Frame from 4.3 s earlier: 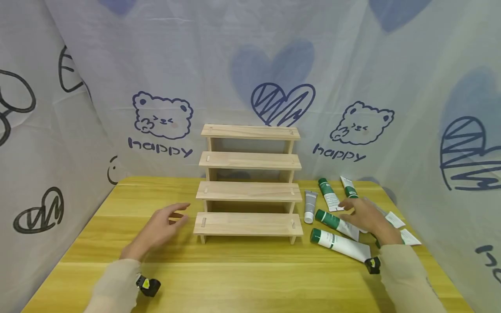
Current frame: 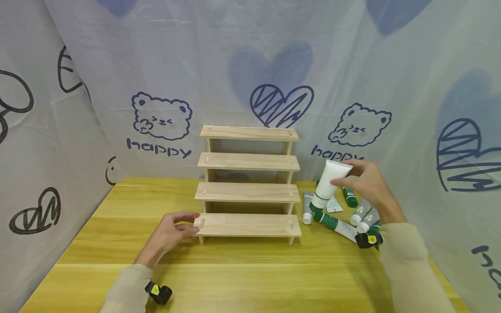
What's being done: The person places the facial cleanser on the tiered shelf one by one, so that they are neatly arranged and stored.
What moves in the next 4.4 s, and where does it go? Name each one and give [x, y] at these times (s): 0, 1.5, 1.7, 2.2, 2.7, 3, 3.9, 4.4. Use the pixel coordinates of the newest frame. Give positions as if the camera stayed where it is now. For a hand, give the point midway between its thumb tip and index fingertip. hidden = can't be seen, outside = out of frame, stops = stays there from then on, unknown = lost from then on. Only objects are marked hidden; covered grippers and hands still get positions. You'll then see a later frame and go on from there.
large white tube with green cap: [328, 183] [313, 147] [309, 144] [300, 135] [290, 126] [280, 121] [265, 108] [261, 108]
right hand: [326, 173] [312, 135] [310, 131] [301, 122] [290, 114] [282, 110] [266, 99] [263, 98]

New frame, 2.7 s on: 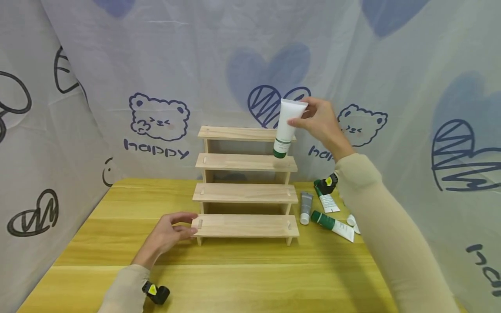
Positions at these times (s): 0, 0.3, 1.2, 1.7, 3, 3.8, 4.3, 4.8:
large white tube with green cap: [287, 127] [277, 122] [263, 109] [258, 109] stops
right hand: [288, 115] [279, 111] [264, 99] [260, 99] [261, 95] [264, 96] [275, 106] [288, 128]

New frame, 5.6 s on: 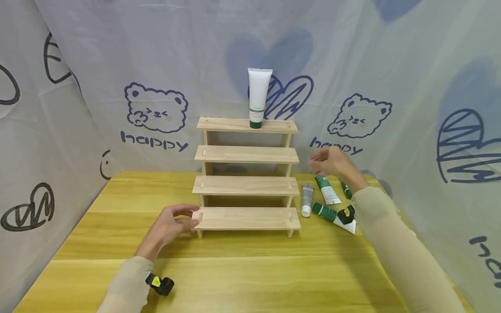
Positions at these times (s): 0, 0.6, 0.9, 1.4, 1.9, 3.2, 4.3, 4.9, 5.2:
gray tube with white cap: [307, 199] [307, 199] [307, 199] [306, 201] [305, 201] [304, 194] [307, 177] [311, 170] [313, 166]
right hand: [305, 162] [308, 185] [306, 191] [304, 195] [300, 194] [298, 190] [304, 175] [308, 168] [310, 165]

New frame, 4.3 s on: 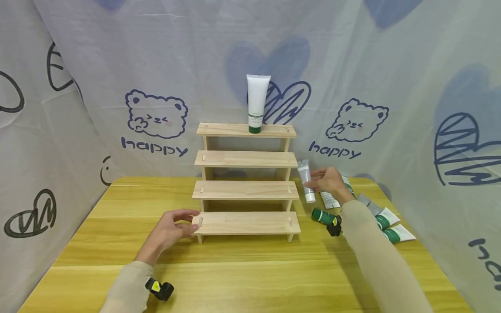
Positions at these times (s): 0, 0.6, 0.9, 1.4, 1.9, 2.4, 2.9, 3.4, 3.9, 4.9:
gray tube with white cap: [306, 181] [310, 173] [311, 169] [314, 162] [310, 156] [302, 153] [292, 151] [284, 150] [274, 147] [251, 142]
right hand: [303, 179] [307, 172] [309, 168] [311, 162] [307, 155] [300, 152] [291, 150] [283, 150] [274, 146] [252, 142]

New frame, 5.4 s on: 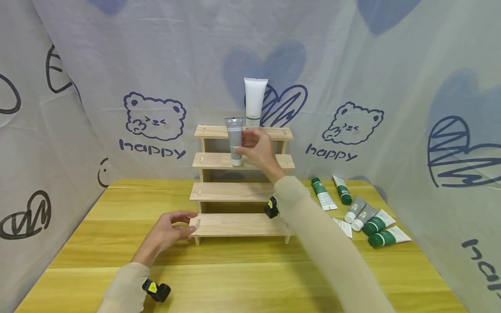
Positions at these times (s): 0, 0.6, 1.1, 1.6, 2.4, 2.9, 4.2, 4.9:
gray tube with white cap: [235, 142] [226, 140] [223, 140] [220, 140] stops
right hand: [237, 142] [229, 142] [226, 142] [223, 143] [221, 143] [221, 144] [275, 155] [299, 172]

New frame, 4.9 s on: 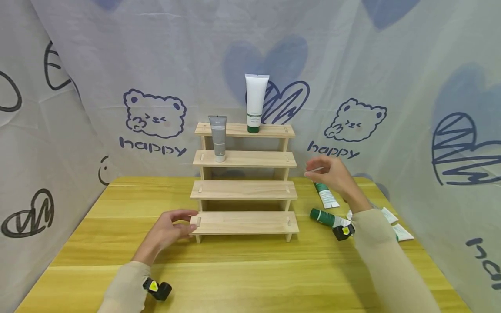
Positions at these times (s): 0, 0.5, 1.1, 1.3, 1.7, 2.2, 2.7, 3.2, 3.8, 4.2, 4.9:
green and white tube: [332, 221] [332, 221] [332, 221] [332, 221] [332, 221] [332, 219] [330, 216] [329, 215] [327, 209] [330, 199] [329, 193]
right hand: [301, 170] [312, 192] [321, 211] [325, 213] [328, 216] [328, 217] [328, 211] [327, 210] [325, 206] [328, 193] [327, 184]

